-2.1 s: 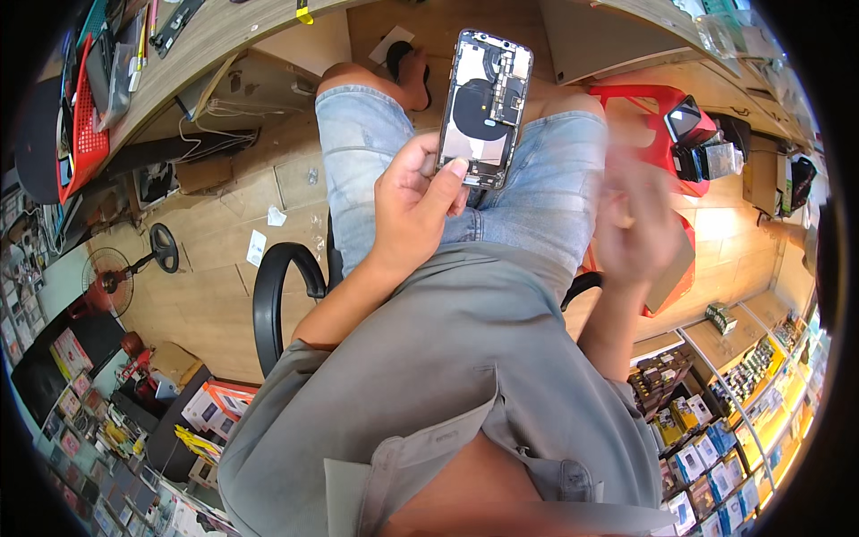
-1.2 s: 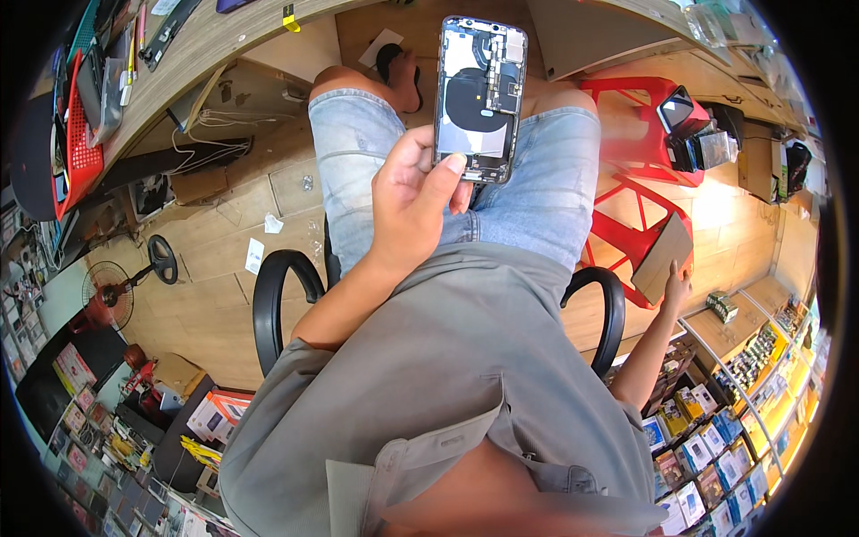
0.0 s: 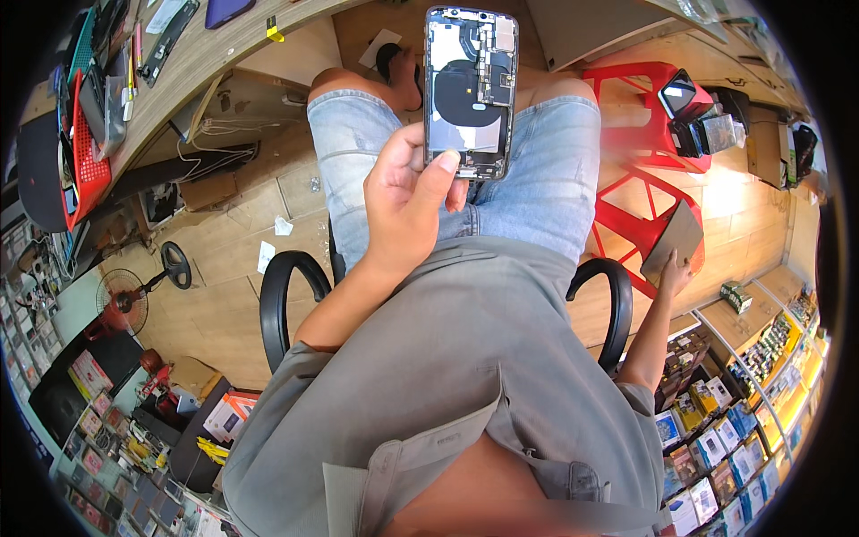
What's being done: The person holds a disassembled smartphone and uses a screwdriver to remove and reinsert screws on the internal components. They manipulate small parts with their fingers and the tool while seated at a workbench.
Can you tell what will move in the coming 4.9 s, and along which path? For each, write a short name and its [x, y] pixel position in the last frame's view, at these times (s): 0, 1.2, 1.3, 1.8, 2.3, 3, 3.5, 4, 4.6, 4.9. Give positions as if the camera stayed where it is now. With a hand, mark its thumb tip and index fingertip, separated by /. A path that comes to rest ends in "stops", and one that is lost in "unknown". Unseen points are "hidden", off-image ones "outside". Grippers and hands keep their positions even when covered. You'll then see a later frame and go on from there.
disassembled smartphone chassis: [470, 93] [500, 111] [499, 112] [498, 112] [499, 111] [508, 118] [505, 117] [497, 116] [426, 89] [415, 79]
left hand: [451, 155]/[453, 133] [473, 191]/[460, 157] [473, 191]/[460, 157] [469, 190]/[456, 159] [472, 192]/[461, 157] [469, 200]/[460, 163] [471, 204]/[459, 163] [468, 202]/[464, 165] [427, 153]/[431, 129] [419, 143]/[424, 119]
right hand: [675, 248]/[687, 258] [527, 203]/[521, 192] [524, 201]/[517, 191] [520, 201]/[512, 188] [535, 209]/[521, 198] [528, 217]/[524, 202] [526, 214]/[527, 206] [521, 219]/[522, 202] [493, 170]/[512, 134] [625, 138]/[637, 127]

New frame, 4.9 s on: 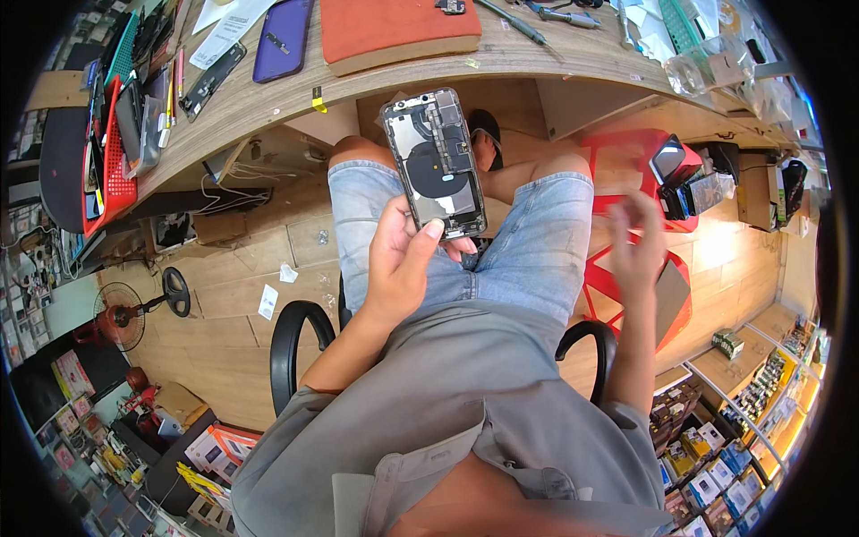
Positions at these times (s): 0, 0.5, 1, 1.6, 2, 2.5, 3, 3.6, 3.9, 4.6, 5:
disassembled smartphone chassis: [434, 164] [440, 157] [427, 160] [405, 140] [404, 164] [413, 159] [423, 154] [443, 165] [447, 166] stops
small black speaker module: [451, 7] [451, 7] [451, 7] [451, 7] [451, 7] [448, 5] [473, 153] [465, 233] [467, 233] stops
left hand: [434, 222]/[438, 200] [438, 215]/[443, 195] [428, 215]/[434, 194] [409, 196]/[415, 171] [407, 220]/[409, 193] [416, 215]/[411, 165] [423, 210]/[418, 155] [440, 229]/[431, 167] [443, 232]/[436, 169] [445, 232]/[438, 170] [452, 233]/[438, 171]
right hand: [612, 212]/[623, 200] [653, 311]/[660, 321] [657, 304]/[663, 313] [669, 201]/[670, 192] [477, 17]/outside [465, 10]/outside [501, 170]/[488, 129] [498, 244]/[492, 221] [502, 245]/[490, 214] [502, 239]/[492, 218] [504, 241]/[496, 221]

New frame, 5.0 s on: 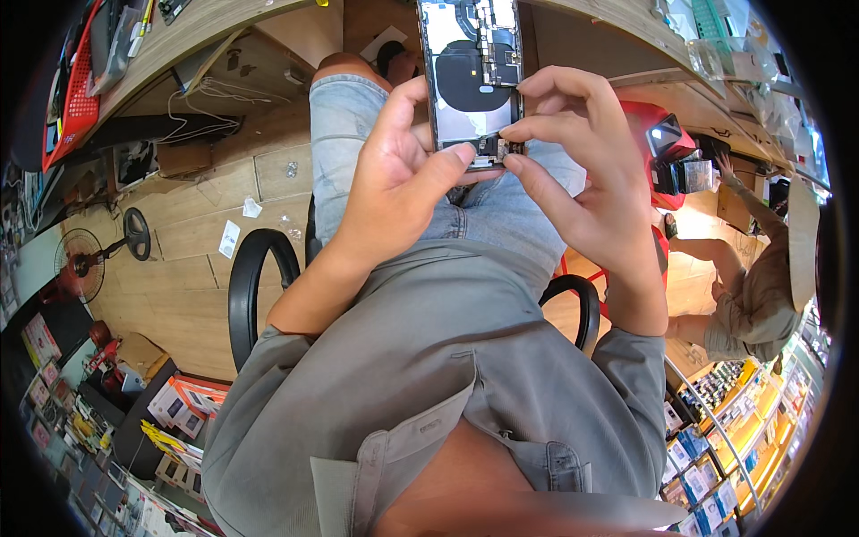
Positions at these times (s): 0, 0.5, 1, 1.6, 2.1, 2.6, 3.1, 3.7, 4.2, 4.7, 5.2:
disassembled smartphone chassis: [472, 78] [469, 79] [472, 78] [473, 77] [474, 78] [473, 67] [462, 62] [440, 46] outside outside outside
small black speaker module: [494, 149] [495, 150] [493, 149] [496, 145] [495, 140] [497, 135] [483, 132] [466, 102] outside outside outside
left hand: [468, 145]/[456, 78] [479, 149]/[456, 78] [479, 146]/[459, 79] [481, 139]/[461, 74] [476, 134]/[468, 82] [470, 129]/[455, 58] [457, 135]/[440, 54] [439, 111]/[413, 38] [397, 51]/outside outside outside
right hand: [524, 163]/[523, 137] [528, 160]/[521, 134] [529, 161]/[516, 134] [529, 155]/[518, 130] [527, 150]/[516, 122] [536, 148]/[525, 116] [521, 143]/[516, 123] [506, 105]/[497, 89] outside outside outside

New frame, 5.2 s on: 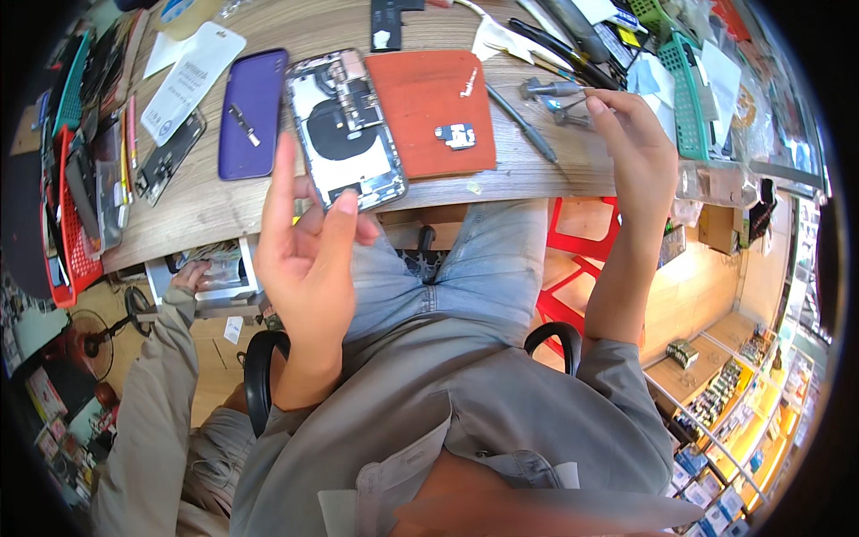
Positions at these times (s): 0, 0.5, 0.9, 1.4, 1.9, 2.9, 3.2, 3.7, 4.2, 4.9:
silver precision screwdriver: hidden hidden hidden [639, 120] [638, 105] [616, 97] [619, 122] [641, 141] [625, 115] [592, 125]
left hand: [351, 199]/[294, 142] [353, 209]/[286, 161] [343, 236]/[273, 202] [316, 249]/[280, 235] [354, 272]/[334, 265] [270, 254]/[237, 239] [231, 216]/[212, 188] [238, 219]/[221, 188] [254, 180]/[233, 162] [274, 162]/[180, 143]
right hand: [594, 103]/[594, 96] [578, 129]/[585, 114] [609, 140]/[615, 125] [637, 139]/[643, 130] [640, 107]/[648, 102] [593, 151]/[585, 127] [564, 176]/[545, 144] [571, 189]/[554, 166] [566, 152]/[551, 132] [576, 122]/[560, 104]

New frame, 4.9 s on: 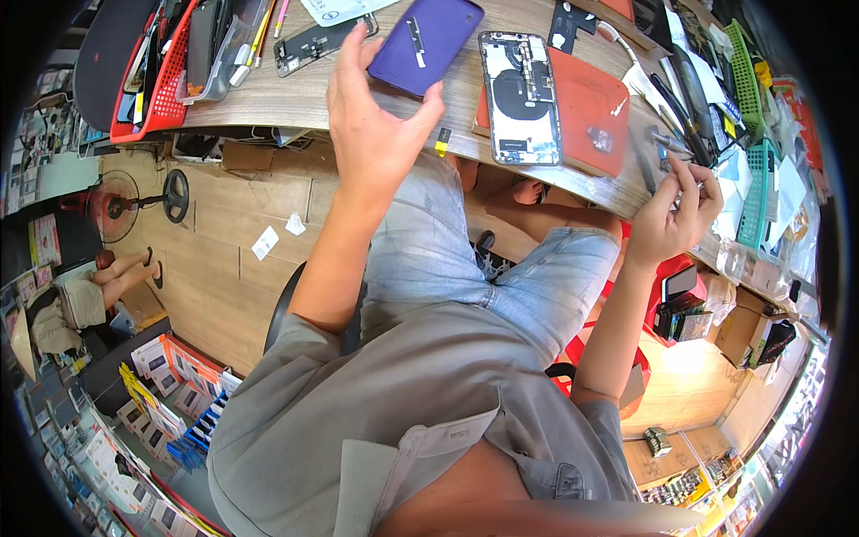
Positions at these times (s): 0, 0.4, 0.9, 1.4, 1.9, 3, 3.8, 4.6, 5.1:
disassembled smartphone chassis: [519, 99] [519, 99] [519, 99] [519, 99] [514, 112] [528, 145] stops
silver precision screwdriver: [687, 181] [684, 180] [745, 191] [690, 134] [684, 138] [684, 136] [656, 117] stops
purple phone case: [424, 43] [384, 27] [443, 50] stops
left hand: [437, 89]/[364, 28] [393, 72]/[306, 23] [440, 95]/[377, 36] [487, 177]/[488, 138] [483, 168]/[492, 145] [552, 195]/[561, 155] [557, 153]/[572, 127] [538, 125]/[560, 107] [521, 95]/[540, 76]
right hand: [676, 174]/[671, 155] [675, 173]/[681, 158] [766, 203]/[764, 184] [710, 137]/[731, 133] [694, 127]/[741, 131] [693, 133]/[739, 131] [659, 115]/[725, 110] [655, 110]/[725, 105] [652, 112]/[709, 97]

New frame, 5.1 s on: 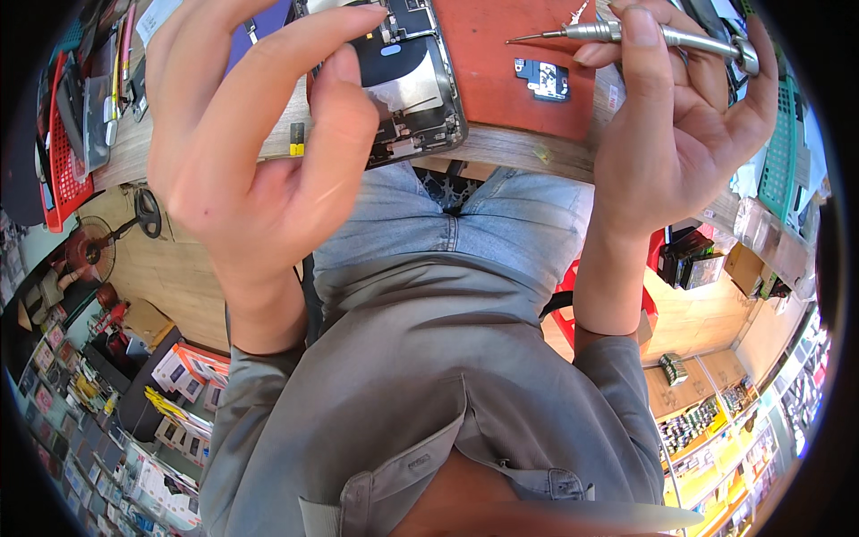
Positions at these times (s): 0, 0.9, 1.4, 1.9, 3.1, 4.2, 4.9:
silver precision screwdriver: [644, 35] [677, 46] [676, 46] [676, 48] [681, 45] [687, 61] [641, 109]
left hand: [350, 47]/outside [502, 52]/[489, 25] [503, 44]/[491, 27] [505, 44]/[505, 24] [333, 105]/[293, 55] [347, 117]/[308, 34] [371, 129]/[326, 30]

